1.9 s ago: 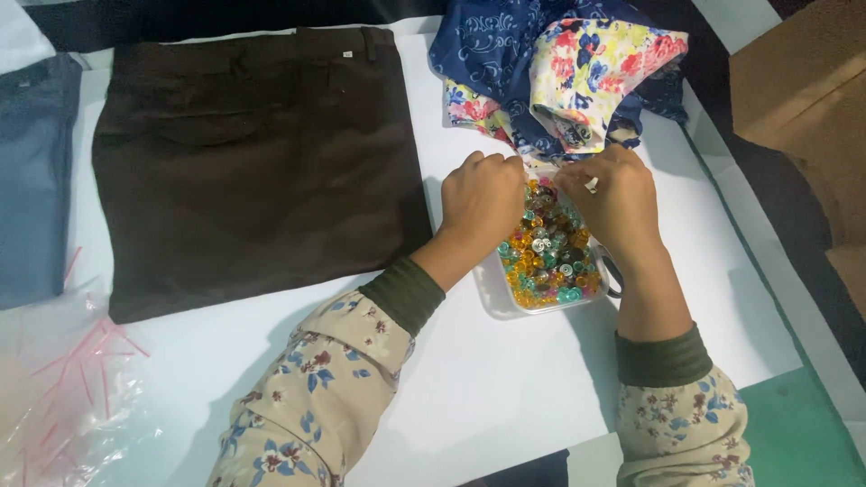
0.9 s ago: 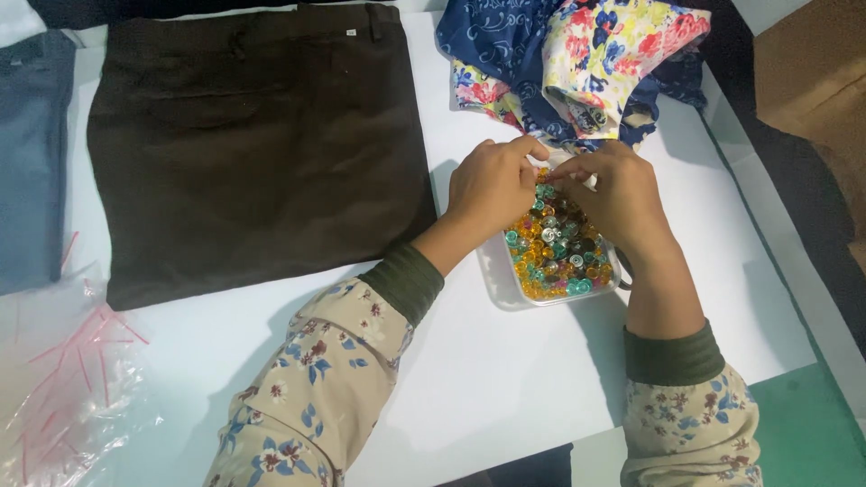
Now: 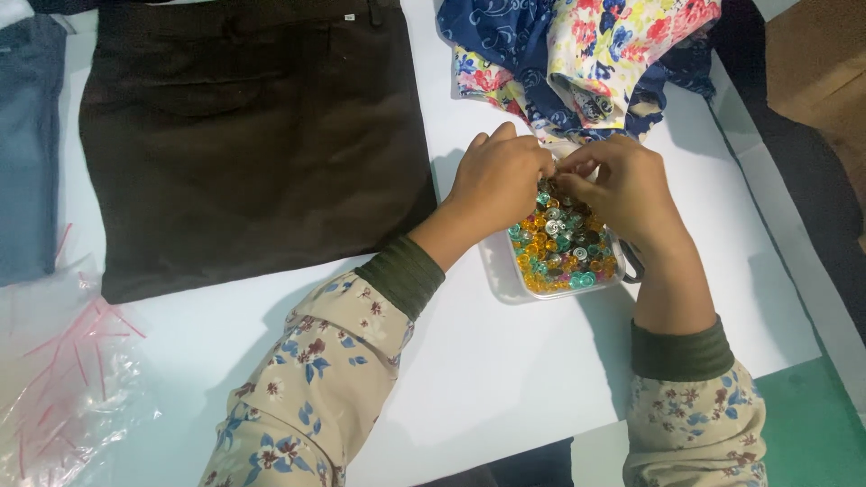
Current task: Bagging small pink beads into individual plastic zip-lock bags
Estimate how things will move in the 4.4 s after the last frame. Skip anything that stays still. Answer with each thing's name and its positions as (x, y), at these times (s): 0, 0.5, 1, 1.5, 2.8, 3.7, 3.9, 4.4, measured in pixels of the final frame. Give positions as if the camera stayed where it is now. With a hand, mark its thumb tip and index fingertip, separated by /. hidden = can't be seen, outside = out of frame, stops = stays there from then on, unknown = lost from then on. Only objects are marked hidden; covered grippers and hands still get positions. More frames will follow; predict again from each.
small pink bead: hidden hidden hidden (550, 193) (304, 284) stops
left hand: (531, 172)/(539, 183) (528, 192)/(528, 196) (521, 214)/(522, 208) (526, 209)/(526, 204) (269, 304)/(262, 294) (513, 326)/(517, 316) (554, 296)/(555, 292) (555, 271)/(558, 272)
right hand: (564, 179)/(564, 163) (569, 183)/(574, 171) (550, 201)/(553, 185) (544, 202)/(549, 186) (308, 294)/(298, 283) (565, 262)/(566, 246) (601, 279)/(595, 272) (606, 273)/(595, 268)

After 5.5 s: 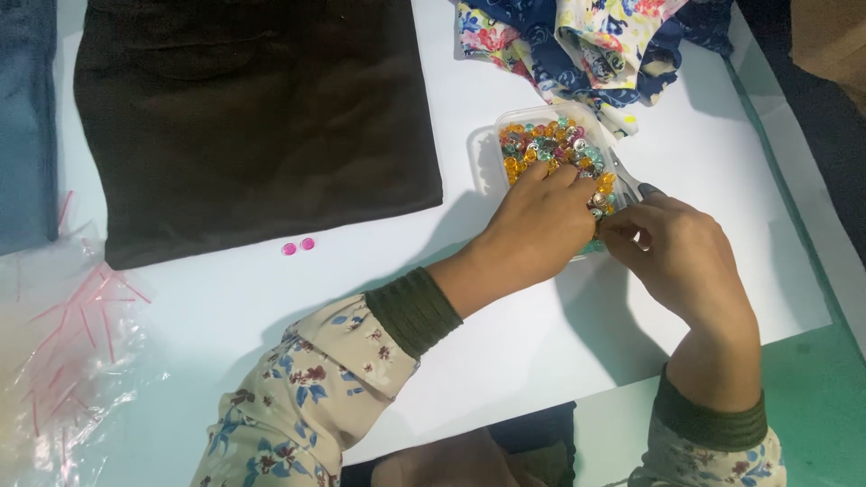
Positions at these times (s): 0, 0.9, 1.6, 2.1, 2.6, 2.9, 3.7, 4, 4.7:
small pink bead: hidden hidden (477, 232) (275, 276) (292, 265) stops
left hand: (561, 221)/(568, 237) (565, 226)/(563, 230) (467, 230)/(467, 232) (259, 284)/(258, 282) (271, 282)/(266, 279) (286, 287)/(281, 284) (550, 156)/(543, 151) (560, 151)/(555, 151) (563, 161)/(559, 156)
right hand: (613, 238)/(605, 233) (599, 225)/(601, 218) (545, 205)/(543, 206) (316, 264)/(309, 258) (309, 275)/(307, 263) (320, 267)/(319, 263) (604, 144)/(593, 137) (605, 167)/(587, 154) (589, 178)/(586, 160)

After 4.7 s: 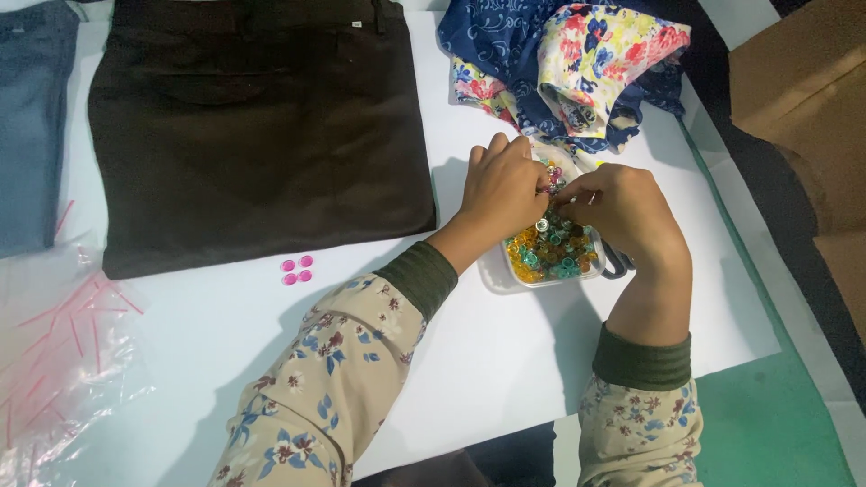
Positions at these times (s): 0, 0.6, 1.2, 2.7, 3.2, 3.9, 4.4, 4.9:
small pink bead: hidden (546, 188) (502, 190) (296, 291) stops
small pink bead: hidden hidden (558, 158) (308, 287) stops
left hand: (542, 196)/(538, 192) (538, 193)/(532, 193) (496, 197)/(498, 187) (282, 305)/(274, 301) (368, 291)/(372, 278) (534, 204)/(539, 207) (531, 205)/(533, 204) (537, 202)/(533, 202)
right hand: (565, 212)/(562, 196) (554, 213)/(555, 200) (554, 166)/(565, 155) (318, 293)/(315, 288) (400, 253)/(390, 243) (585, 216)/(578, 203) (565, 212)/(565, 200) (564, 208)/(563, 193)

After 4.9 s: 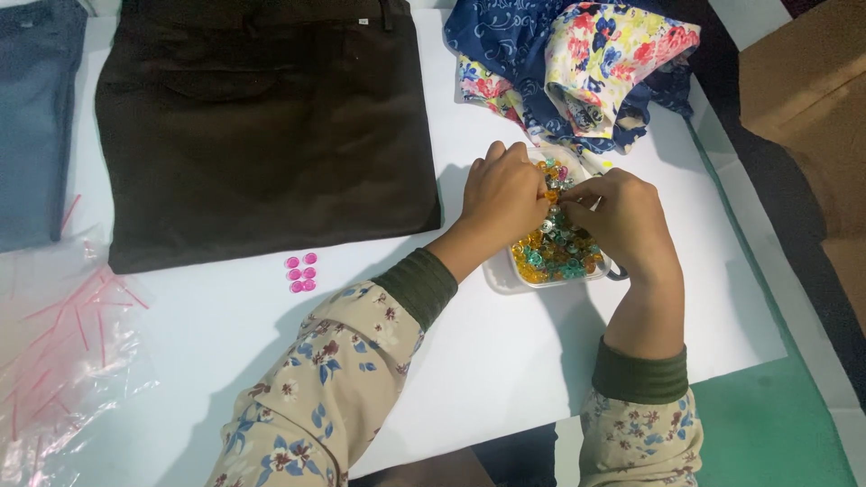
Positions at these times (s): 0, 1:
left hand: (542, 202)/(537, 202) (297, 295)/(295, 285)
right hand: (569, 208)/(568, 193) (346, 301)/(345, 293)

